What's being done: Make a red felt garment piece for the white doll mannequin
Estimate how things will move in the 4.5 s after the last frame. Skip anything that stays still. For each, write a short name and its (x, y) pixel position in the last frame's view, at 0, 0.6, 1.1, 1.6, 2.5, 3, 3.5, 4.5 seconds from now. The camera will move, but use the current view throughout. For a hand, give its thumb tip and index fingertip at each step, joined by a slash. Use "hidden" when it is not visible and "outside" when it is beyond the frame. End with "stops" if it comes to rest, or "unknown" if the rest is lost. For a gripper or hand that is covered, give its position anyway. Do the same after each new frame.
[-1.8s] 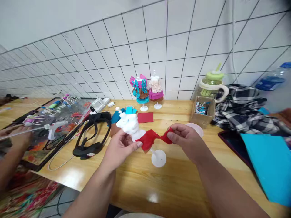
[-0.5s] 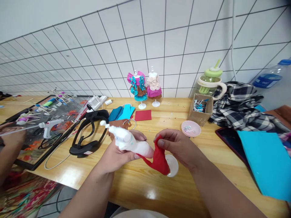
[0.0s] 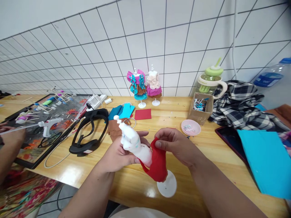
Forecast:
white doll mannequin: (140, 151) (143, 160) (136, 167) (138, 153) (141, 135) (141, 135) (143, 135) (139, 142)
red felt piece with brown edge: (157, 163) (157, 171) (155, 171) (155, 170) (151, 145) (150, 149) (150, 151) (154, 147)
left hand: (142, 163)/(147, 136) (143, 166)/(147, 149) (138, 164)/(142, 159) unknown
right hand: (155, 145)/(155, 142) (154, 149)/(154, 145) (152, 150)/(153, 144) (149, 147)/(152, 147) (156, 137)/(157, 136) (152, 140)/(154, 139) (152, 140)/(155, 139) (152, 142)/(153, 141)

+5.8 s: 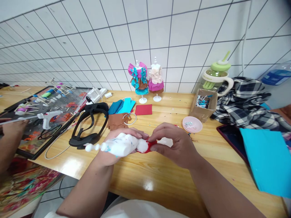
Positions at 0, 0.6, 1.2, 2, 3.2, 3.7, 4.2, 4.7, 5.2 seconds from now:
white doll mannequin: (135, 145) (140, 131) (126, 123) (125, 127) (128, 161) (129, 165) (131, 169) (133, 174) (136, 174)
red felt piece with brown edge: (151, 146) (149, 141) (140, 126) (141, 125) (139, 141) (146, 152) (147, 153) stops
left hand: (137, 152)/(140, 138) (141, 138)/(143, 125) (132, 124)/(129, 117) (130, 127)/(124, 120) (123, 157)/(123, 158) unknown
right hand: (150, 149)/(149, 143) (150, 140)/(149, 130) (156, 129)/(157, 123) (151, 132)/(149, 129) (158, 128)/(154, 129) (152, 138)/(155, 141) (153, 142)/(156, 145) (153, 148)/(155, 148) (152, 139)/(154, 144)

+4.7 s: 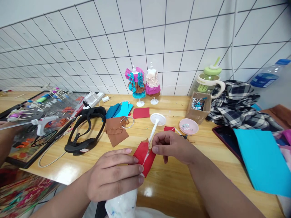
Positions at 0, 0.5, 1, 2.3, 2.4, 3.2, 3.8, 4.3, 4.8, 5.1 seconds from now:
white doll mannequin: (131, 179) (134, 179) (136, 178) (138, 170) (138, 170) (136, 173) (136, 171) (127, 147) (130, 142) (121, 137)
red felt piece with brown edge: (145, 157) (146, 157) (146, 154) (144, 149) (145, 150) (144, 151) (144, 150) (141, 138) (145, 144) (135, 150)
left hand: (130, 181)/(142, 181) (134, 182)/(146, 181) (135, 182)/(148, 178) (137, 171)/(144, 172) (137, 172)/(145, 171) (135, 178)/(145, 173) (134, 176)/(145, 173) (132, 149)/(134, 141) (133, 145)/(131, 137) (126, 135)/(120, 131)
right hand: (150, 152)/(152, 152) (149, 143)/(151, 148) (148, 140)/(152, 146) (149, 144)/(151, 142) (149, 144)/(151, 143) (151, 136)/(152, 137) (148, 142)/(150, 142) (146, 147)/(142, 138) (144, 142)/(143, 133) (138, 164)/(141, 145)

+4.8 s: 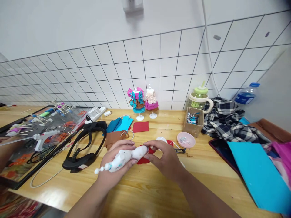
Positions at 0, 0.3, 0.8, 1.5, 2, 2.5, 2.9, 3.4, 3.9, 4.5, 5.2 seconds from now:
white doll mannequin: (132, 155) (123, 150) (136, 141) (133, 141) (137, 121) (153, 131) (153, 129) (150, 130) stops
red felt piece with brown edge: (145, 157) (137, 164) (148, 157) (148, 153) (153, 190) (157, 188) (157, 186) (153, 166) (151, 163) (152, 160) (155, 165)
left hand: (134, 159)/(133, 150) (128, 148)/(123, 144) (134, 146)/(132, 131) (134, 145)/(128, 137) (136, 122)/(131, 113) (159, 122)/(157, 124) (158, 122)/(155, 124) (150, 156)/(152, 158) (151, 156)/(153, 153) (153, 181)/(156, 157) (156, 174)/(159, 153)
right hand: (145, 155)/(144, 146) (139, 177)/(142, 158) (140, 176)/(142, 139) (149, 152)/(145, 150) (156, 178)/(155, 180) (163, 184)/(161, 171) (162, 181)/(164, 174) (153, 182)/(156, 179) (154, 175)/(156, 170) (160, 171)/(159, 171) (161, 164)/(158, 161)

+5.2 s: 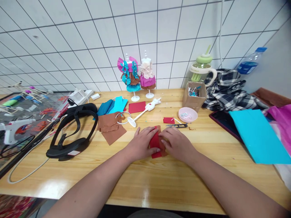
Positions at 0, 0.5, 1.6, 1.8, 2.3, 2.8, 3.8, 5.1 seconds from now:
red felt piece with brown edge: (156, 142) (156, 143) (157, 147) (157, 147) (158, 148) (157, 148) (157, 147) (157, 149)
thin white tape roll: (122, 118) (122, 118) (122, 118) (122, 118) (122, 118) (119, 118) hidden (160, 135)
right hand: (163, 140)/(160, 138) (164, 141)/(160, 134) (166, 136)/(164, 136) (166, 136)/(164, 136) (166, 137)/(163, 136) (166, 136)/(163, 136) (165, 141)/(162, 138) (169, 132)/(164, 129)

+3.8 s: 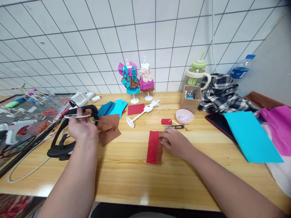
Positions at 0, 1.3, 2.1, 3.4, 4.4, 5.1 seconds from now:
thin white tape roll: hidden (157, 135) (150, 131) (150, 132) (150, 131) (133, 121)
right hand: (162, 141)/(159, 139) (165, 132)/(161, 130) (158, 139)/(161, 138) (158, 139)/(160, 136) (161, 136)/(160, 135) (162, 138)/(162, 142)

